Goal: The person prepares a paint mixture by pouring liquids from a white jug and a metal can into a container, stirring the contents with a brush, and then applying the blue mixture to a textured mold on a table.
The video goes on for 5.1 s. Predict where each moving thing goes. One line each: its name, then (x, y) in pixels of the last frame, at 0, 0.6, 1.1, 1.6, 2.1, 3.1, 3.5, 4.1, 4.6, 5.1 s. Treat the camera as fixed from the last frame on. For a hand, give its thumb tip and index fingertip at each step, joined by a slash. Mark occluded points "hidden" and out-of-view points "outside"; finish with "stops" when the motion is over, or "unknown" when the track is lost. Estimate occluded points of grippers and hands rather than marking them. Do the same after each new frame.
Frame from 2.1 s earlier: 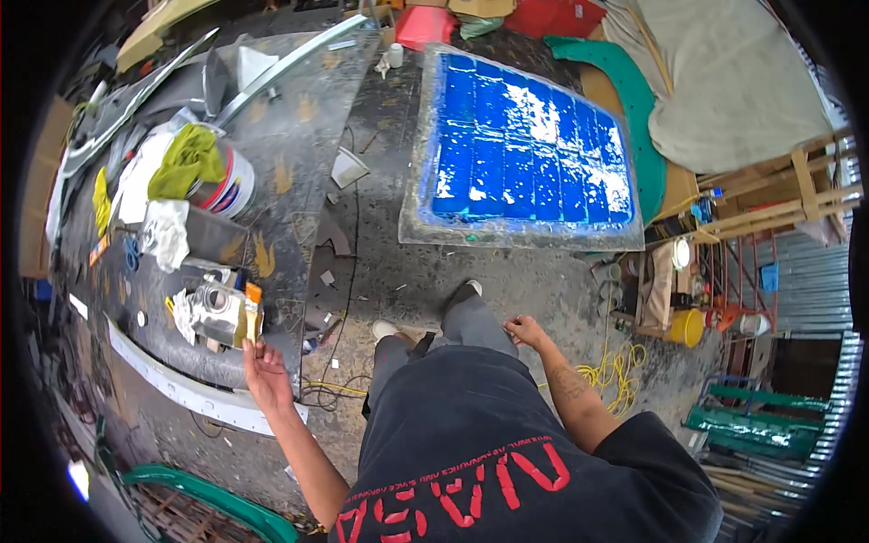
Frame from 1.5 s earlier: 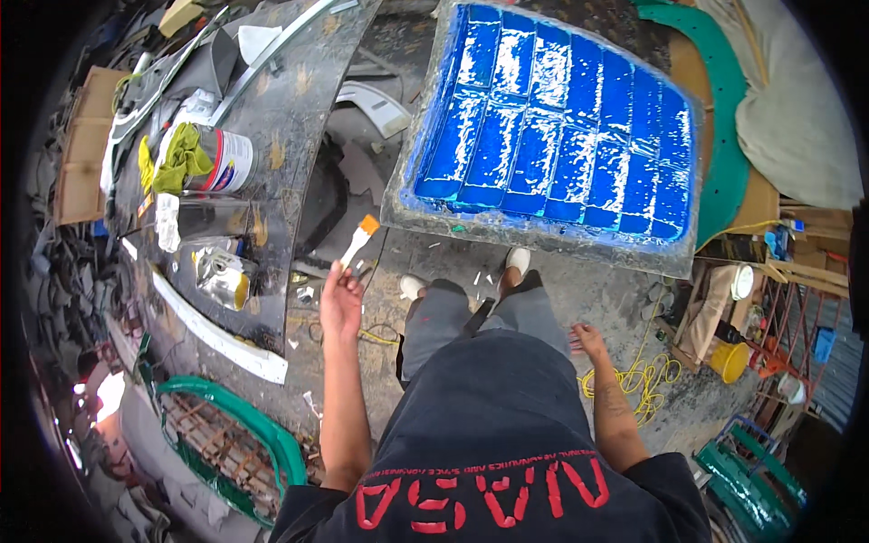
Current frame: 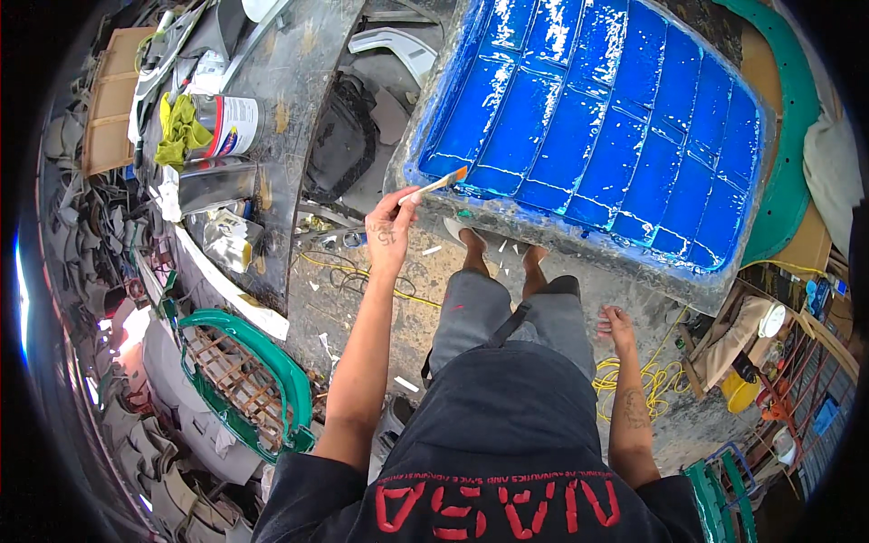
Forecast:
small paintbrush with orange bristles: (437, 185) (420, 192) (389, 251) (375, 326) (413, 341) (600, 286) (558, 264) (581, 207) (591, 197) (586, 196)
left hand: (414, 198)/(415, 189) (389, 205)/(394, 199) (366, 272)/(374, 271) (363, 340)/(374, 339) (399, 352)/(410, 355) (572, 305)/(579, 292) (531, 290)/(534, 271) (565, 207)/(561, 200) (578, 195)/(575, 189) (572, 185)/(569, 188)
right hand: (606, 306)/(601, 308) (608, 307)/(603, 308) (596, 286)/(594, 289) (580, 277)/(584, 277) (621, 350)/(628, 346) (683, 323)/(680, 325) (671, 333)/(668, 333) (688, 313)/(681, 316) (672, 339)/(665, 342) (678, 327)/(673, 327)

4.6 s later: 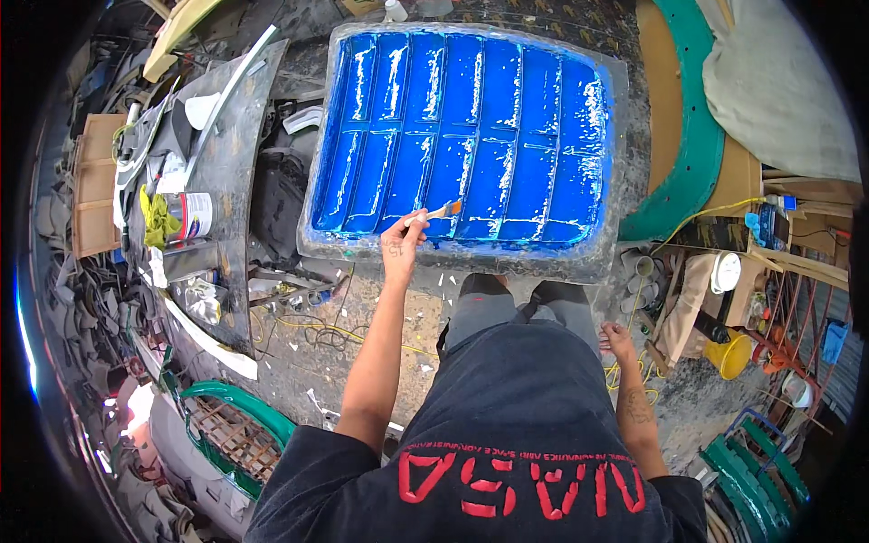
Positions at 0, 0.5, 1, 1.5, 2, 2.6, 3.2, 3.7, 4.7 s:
small paintbrush with orange bristles: (437, 213) (436, 214) (435, 211) (437, 212) (451, 203) (462, 154) (463, 155) (449, 224) hidden
left hand: (421, 216)/(425, 211) (418, 209)/(422, 212) (420, 204)/(424, 211) (431, 197)/(428, 205) (448, 188)/(444, 192) (458, 161)/(460, 159) (464, 141)/(460, 146) (444, 237)/(452, 225) (394, 359)/(393, 363)
right hand: (602, 322)/(600, 327) (604, 309)/(602, 311) (606, 308)/(604, 310) (607, 318)/(605, 320) (605, 325)/(601, 328) (607, 329)/(603, 331) (612, 321)/(607, 323) (605, 321)/(600, 323) (592, 297)/(594, 300)

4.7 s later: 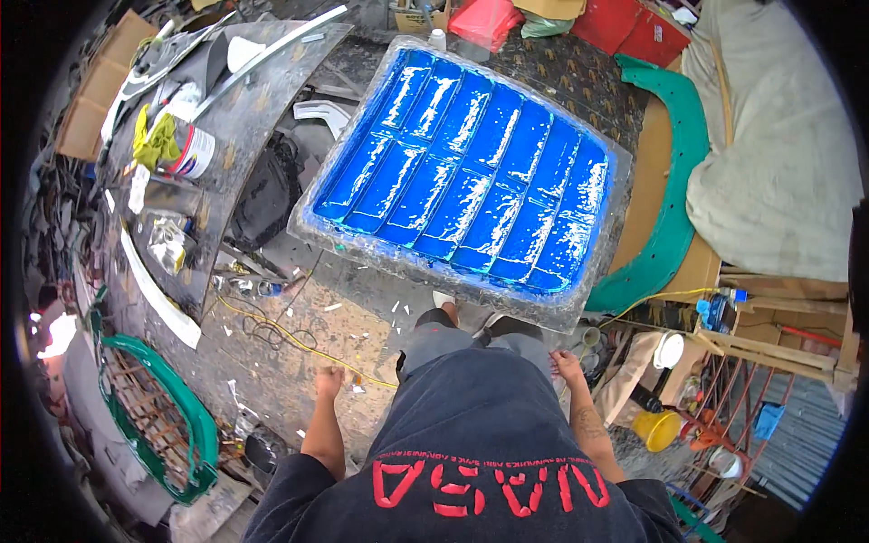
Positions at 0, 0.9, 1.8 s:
left hand: (342, 367)/(339, 371) (348, 399)/(349, 403) (305, 410)/(310, 410)
right hand: (549, 350)/(548, 353) (535, 339)/(536, 341) (418, 282)/(419, 272)

